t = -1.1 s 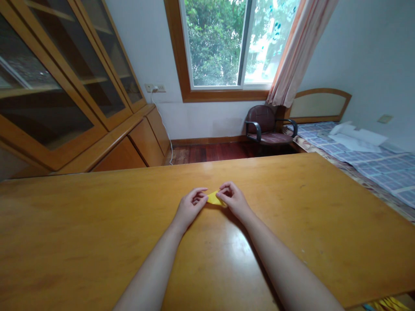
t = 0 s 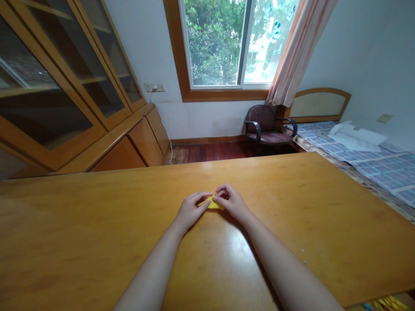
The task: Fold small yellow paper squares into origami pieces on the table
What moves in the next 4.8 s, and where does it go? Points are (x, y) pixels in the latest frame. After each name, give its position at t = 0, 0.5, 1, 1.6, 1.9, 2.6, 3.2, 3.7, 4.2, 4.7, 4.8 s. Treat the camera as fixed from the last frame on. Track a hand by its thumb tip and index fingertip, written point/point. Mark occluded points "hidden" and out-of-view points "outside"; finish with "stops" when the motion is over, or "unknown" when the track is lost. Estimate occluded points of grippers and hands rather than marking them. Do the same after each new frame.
yellow folded paper: (212, 203) (211, 198) (211, 198) (211, 198) (212, 198) (210, 197) (206, 193) (206, 192) (210, 198) stops
left hand: (210, 201)/(213, 196) (207, 199)/(210, 193) (207, 199)/(208, 192) (207, 199)/(209, 192) (207, 199)/(210, 191) (206, 198)/(207, 191) (202, 193)/(201, 187) (201, 192)/(199, 186) (206, 198)/(206, 189) (209, 200)/(209, 190) (210, 201)/(209, 189)
right hand: (214, 198)/(217, 194) (212, 202)/(214, 191) (212, 204)/(213, 189) (212, 205)/(212, 191) (212, 206)/(211, 192) (212, 203)/(213, 192) (216, 195)/(219, 188) (218, 193)/(222, 187) (213, 197)/(213, 199) stops

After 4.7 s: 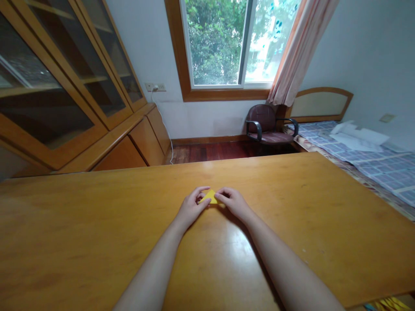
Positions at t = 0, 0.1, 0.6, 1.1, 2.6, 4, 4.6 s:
yellow folded paper: (211, 197) (210, 197) (211, 196) (212, 195) (207, 189) (213, 192) (215, 191)
left hand: (210, 199)/(210, 189) (211, 201)/(210, 189) (209, 199)/(209, 188) (209, 199)/(209, 189) (204, 193)/(202, 185) (205, 194)/(204, 189) (200, 191)/(200, 185)
right hand: (216, 196)/(216, 199) (216, 196)/(216, 200) (216, 195)/(216, 198) (212, 202)/(214, 196) (219, 192)/(224, 187) (218, 191)/(218, 195) (220, 189)/(220, 194)

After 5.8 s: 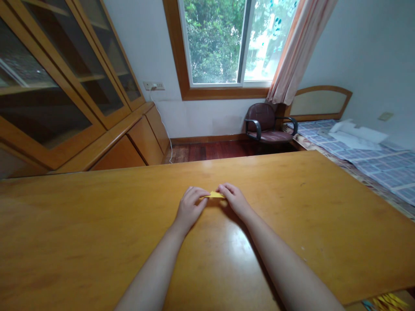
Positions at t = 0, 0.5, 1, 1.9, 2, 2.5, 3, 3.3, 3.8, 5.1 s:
left hand: (207, 198)/(210, 198) (207, 197)/(204, 184) (213, 201)/(212, 199) (207, 197)/(207, 197) (207, 197)/(207, 195) (208, 197)/(209, 200) (210, 201)/(211, 205) (211, 200)/(212, 204) (207, 196)/(208, 198) (208, 197)/(209, 198)
right hand: (220, 187)/(217, 194) (216, 194)/(217, 198) (220, 190)/(217, 192) (215, 196)/(215, 196) (216, 196)/(215, 196) (215, 196)/(214, 197) (217, 193)/(216, 195) stops

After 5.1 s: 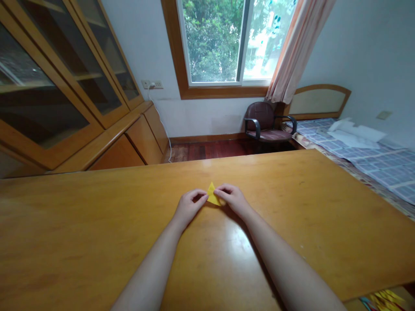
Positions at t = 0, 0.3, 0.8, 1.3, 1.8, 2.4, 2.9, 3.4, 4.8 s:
yellow folded paper: (213, 195) (209, 204) (207, 201) (206, 200) (205, 200) (207, 198) (209, 192) (207, 189) (212, 195)
left hand: (207, 196)/(208, 197) (209, 197)/(209, 197) (204, 192)/(203, 196) (206, 195)/(204, 185) (208, 197)/(208, 196) (204, 193)/(204, 193) (200, 189)/(200, 190) (198, 188)/(198, 189) (206, 195)/(206, 199)
right hand: (215, 192)/(215, 194) (211, 198)/(210, 201) (212, 198)/(212, 200) (214, 197)/(214, 200) (212, 198)/(212, 200) (217, 194)/(215, 196) (221, 188)/(221, 191) (225, 184)/(224, 187) (218, 190)/(223, 198)

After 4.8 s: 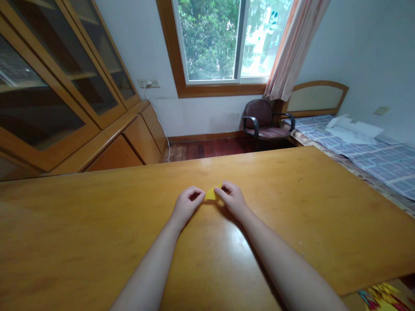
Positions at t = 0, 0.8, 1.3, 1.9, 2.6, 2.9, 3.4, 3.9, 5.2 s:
right hand: (216, 189)/(221, 197) (212, 194)/(217, 200) (221, 184)/(225, 193) (214, 190)/(213, 191) (211, 195)/(210, 197) (215, 194)/(214, 196) (218, 188)/(217, 188) (215, 192)/(214, 195) (216, 192)/(215, 195)

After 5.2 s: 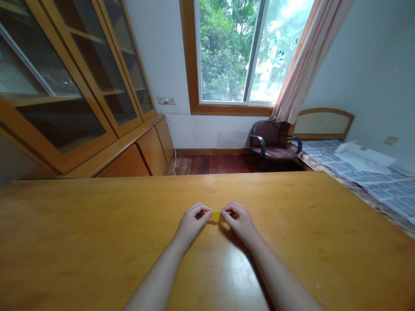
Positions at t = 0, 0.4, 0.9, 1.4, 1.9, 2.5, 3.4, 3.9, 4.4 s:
yellow folded paper: (216, 216) (216, 218) (215, 218) (215, 218) (215, 216) (215, 212) (219, 211) (219, 211) (217, 207)
left hand: (211, 212)/(211, 216) (212, 213)/(212, 218) (212, 213)/(212, 218) (213, 214)/(213, 219) (210, 212)/(209, 217) (207, 208)/(207, 213) (217, 219)/(217, 205) (217, 219)/(218, 207) (215, 215)/(215, 205)

